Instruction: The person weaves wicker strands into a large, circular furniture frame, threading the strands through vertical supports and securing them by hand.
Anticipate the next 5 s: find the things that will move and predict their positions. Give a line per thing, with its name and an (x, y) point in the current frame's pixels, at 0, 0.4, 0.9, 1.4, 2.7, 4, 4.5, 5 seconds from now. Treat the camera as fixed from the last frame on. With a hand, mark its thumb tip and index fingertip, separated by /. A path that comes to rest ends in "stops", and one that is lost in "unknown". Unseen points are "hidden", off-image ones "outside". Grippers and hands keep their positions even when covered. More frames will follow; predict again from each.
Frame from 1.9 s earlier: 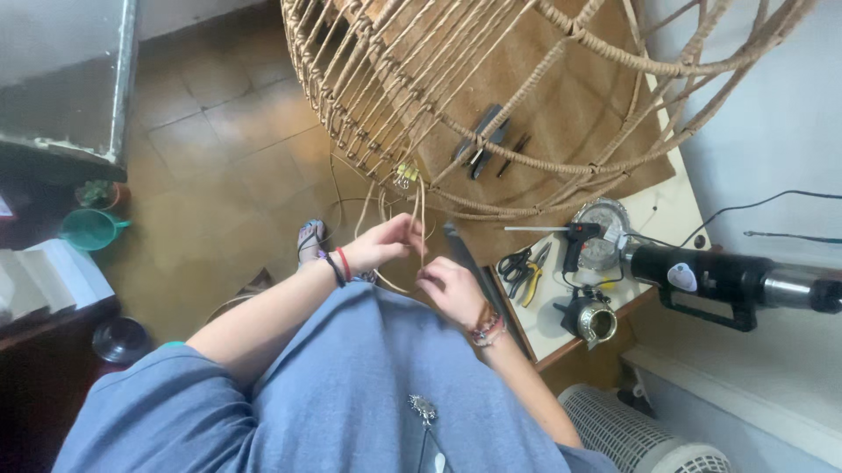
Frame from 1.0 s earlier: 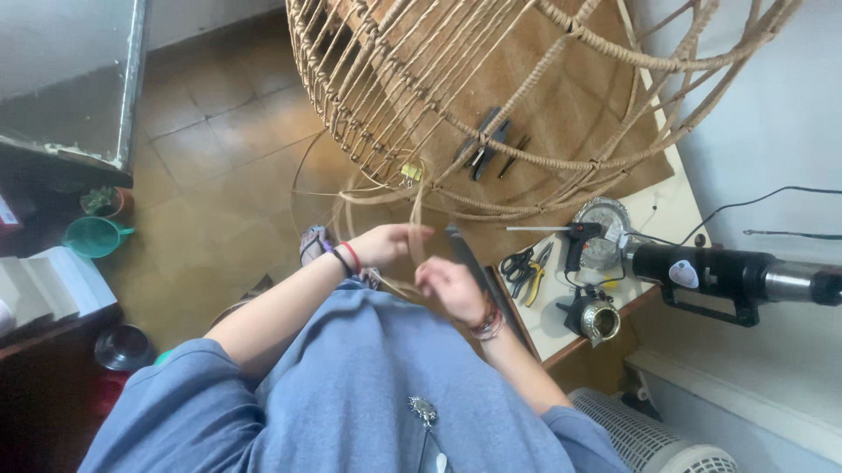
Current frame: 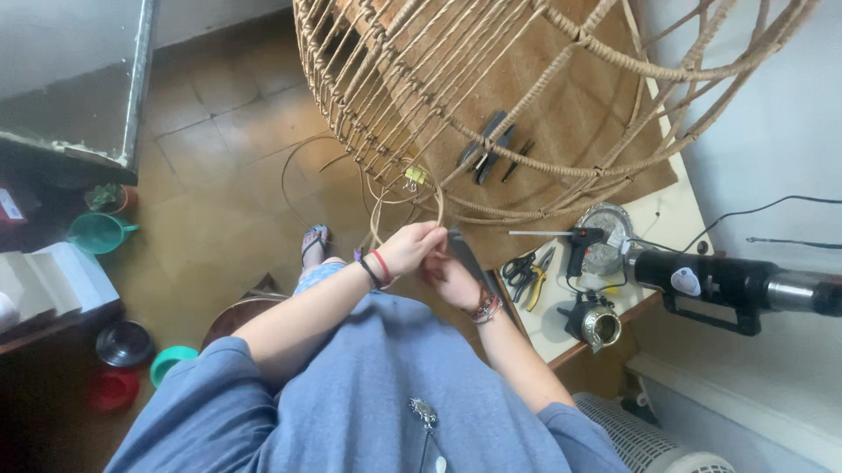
long tan wicker strand: (439, 217) (480, 203) (469, 221) (488, 221) (466, 245) (480, 225) (462, 232) (435, 237)
left hand: (447, 230)/(445, 245) (400, 270)/(389, 272) (433, 273)/(416, 289) (436, 281)/(425, 294) (449, 294)/(438, 310) (434, 292)/(432, 290) (422, 282)/(420, 280) (426, 227)/(455, 210)
right hand: (417, 273)/(415, 274) (494, 198)/(467, 218) (480, 218)/(455, 219) (496, 219)/(473, 217) (484, 228)/(447, 222) (498, 224)/(468, 222) (462, 246)/(450, 254) (444, 269)/(435, 278)

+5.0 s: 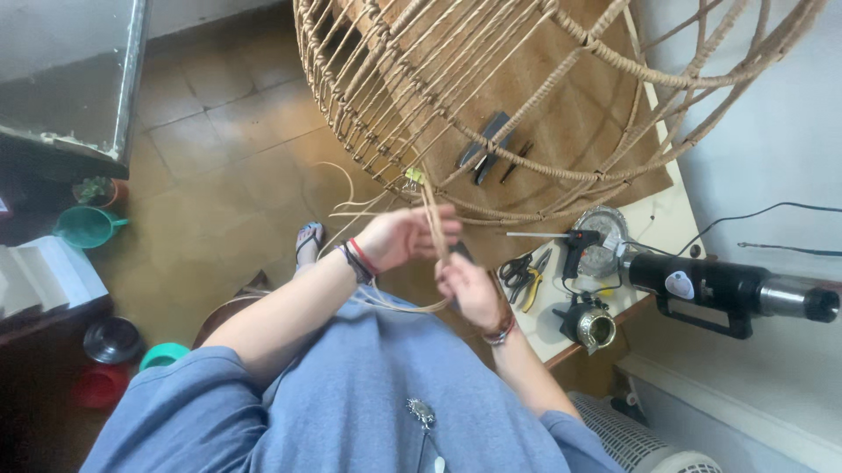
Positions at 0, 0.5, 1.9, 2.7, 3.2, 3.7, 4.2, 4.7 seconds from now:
long tan wicker strand: (437, 236) (433, 215) (461, 233) (472, 235) (420, 252) (427, 189) (479, 105) (499, 93)
left hand: (428, 226)/(457, 210) (440, 225)/(460, 232) (427, 268)/(434, 268) (431, 269)/(444, 257) (411, 246)/(417, 238) (406, 188)/(410, 186) (461, 120)/(459, 112) (488, 111)/(468, 105)
right hand: (446, 268)/(436, 278) (431, 283)/(419, 273) (468, 246)/(452, 256) (471, 250)/(454, 260) (441, 262)/(432, 261) (479, 171)/(471, 172) (529, 84)/(508, 93) (463, 195)/(455, 192)

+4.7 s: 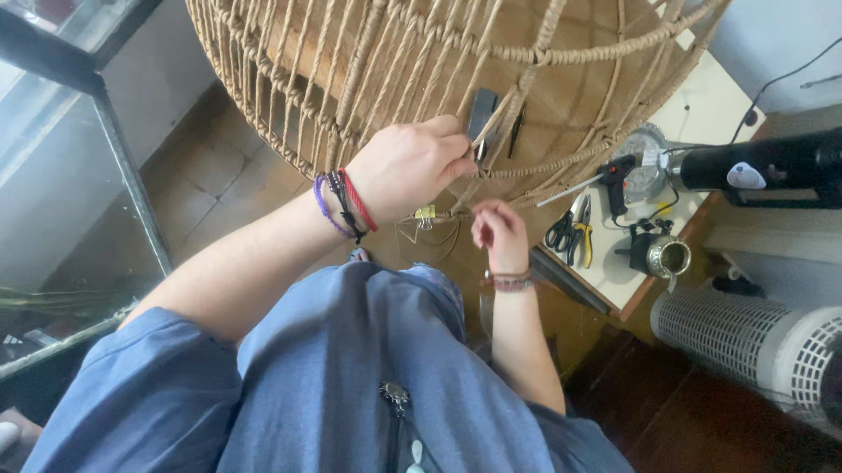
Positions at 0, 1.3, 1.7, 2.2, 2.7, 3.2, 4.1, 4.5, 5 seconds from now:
long tan wicker strand: (479, 139) (484, 106) (514, 121) (500, 126) (459, 246) (453, 282) (473, 253) (468, 260) (421, 236)
yellow binder clip: (425, 213) (580, 153) stops
left hand: (475, 164)/(454, 162) (471, 133)/(453, 141) (488, 126)/(473, 125) (463, 112)/(461, 111) (436, 266)/(433, 265) (424, 287)/(412, 282) (434, 254)/(415, 236) (438, 253)/(418, 246) (429, 228)/(434, 239)
right hand: (484, 210)/(475, 210) (577, 164)/(574, 174) (522, 208)/(493, 175) (514, 158)/(497, 159) (524, 155)/(501, 156) (498, 212)/(477, 206) (471, 254)/(453, 223) (446, 276)/(448, 257) (526, 242)/(508, 205)

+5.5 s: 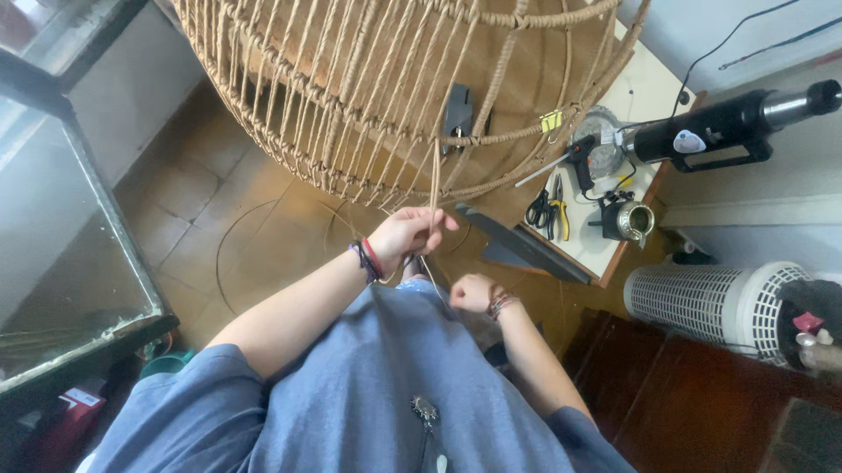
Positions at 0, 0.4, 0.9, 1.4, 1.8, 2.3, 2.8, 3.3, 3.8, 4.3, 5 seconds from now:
long tan wicker strand: (432, 223) (433, 208) (428, 221) (437, 226) (433, 211) (456, 235) (453, 228) (434, 216) (435, 213) (440, 220) (442, 119)
left hand: (444, 213)/(452, 225) (436, 211)/(436, 217) (442, 207)/(446, 233) (439, 219)/(433, 235) (432, 213)/(435, 234) (438, 235)/(426, 231) (419, 219)/(404, 222) (420, 212)/(420, 232) (413, 209)/(414, 220) (409, 199)/(423, 180) (459, 117)/(455, 95)
right hand: (446, 301)/(451, 304) (436, 267)/(439, 275) (443, 283)/(451, 288) (444, 279)/(451, 283) (440, 282)/(444, 286) (442, 262)/(429, 253) (477, 214)/(452, 200) (462, 235)/(455, 201) (477, 207)/(449, 186) (446, 242)/(440, 203) (455, 167)/(441, 133)

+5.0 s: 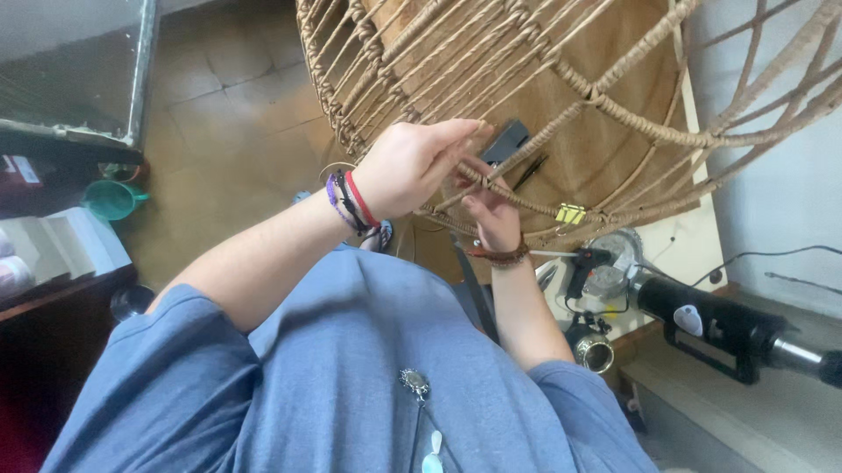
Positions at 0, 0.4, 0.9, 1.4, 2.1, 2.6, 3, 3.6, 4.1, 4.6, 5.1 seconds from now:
long tan wicker strand: (467, 142) (436, 184) (437, 171) (439, 175) (583, 57) (633, 36) (490, 228) (465, 215) (462, 203) (459, 202) (452, 207)
left hand: (472, 149)/(485, 127) (422, 209)/(436, 197) (445, 173)/(445, 213) (424, 227)/(416, 209) (637, 36)/(643, 23) (637, 42)/(593, 48) (459, 223)/(448, 214) (483, 198)/(485, 222) (466, 191)/(466, 222) (457, 187)/(463, 211) (456, 184)/(454, 208)
right hand: (456, 196)/(466, 156) (456, 176)/(452, 164) (487, 152)/(459, 152) (518, 53)/(501, 66) (546, 85)/(543, 78) (523, 201)/(517, 187) (529, 195)/(504, 206) (407, 284)/(409, 287) (411, 273)/(416, 293) (419, 306)/(427, 312) (419, 276)/(413, 262)

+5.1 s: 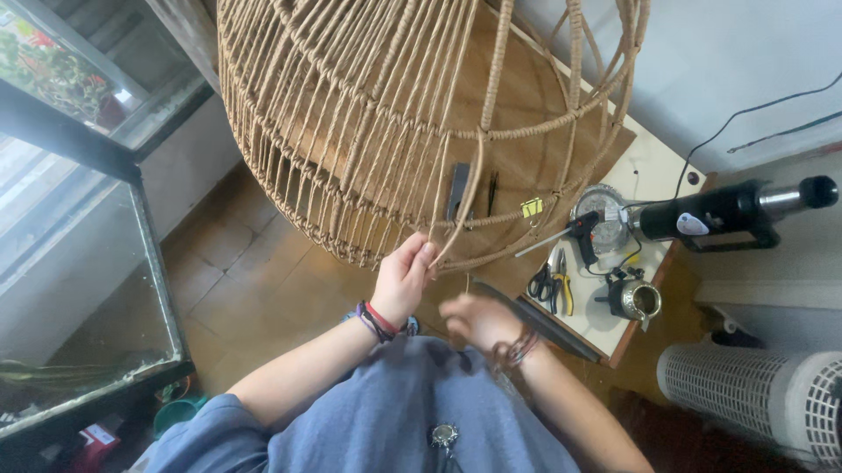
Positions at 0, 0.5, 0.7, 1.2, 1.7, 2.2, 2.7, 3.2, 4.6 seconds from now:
long tan wicker strand: (438, 259) (453, 248) (440, 251) (436, 261) (442, 260) (460, 266) (443, 245) (429, 258) (425, 252)
right hand: (448, 322)/(438, 315) (475, 257)/(461, 222) (409, 294)/(439, 306) (441, 333)/(456, 335) (455, 305)/(440, 292) (484, 248)/(468, 217) (477, 225)/(452, 202) (445, 308)/(440, 298) (466, 236)/(459, 256)

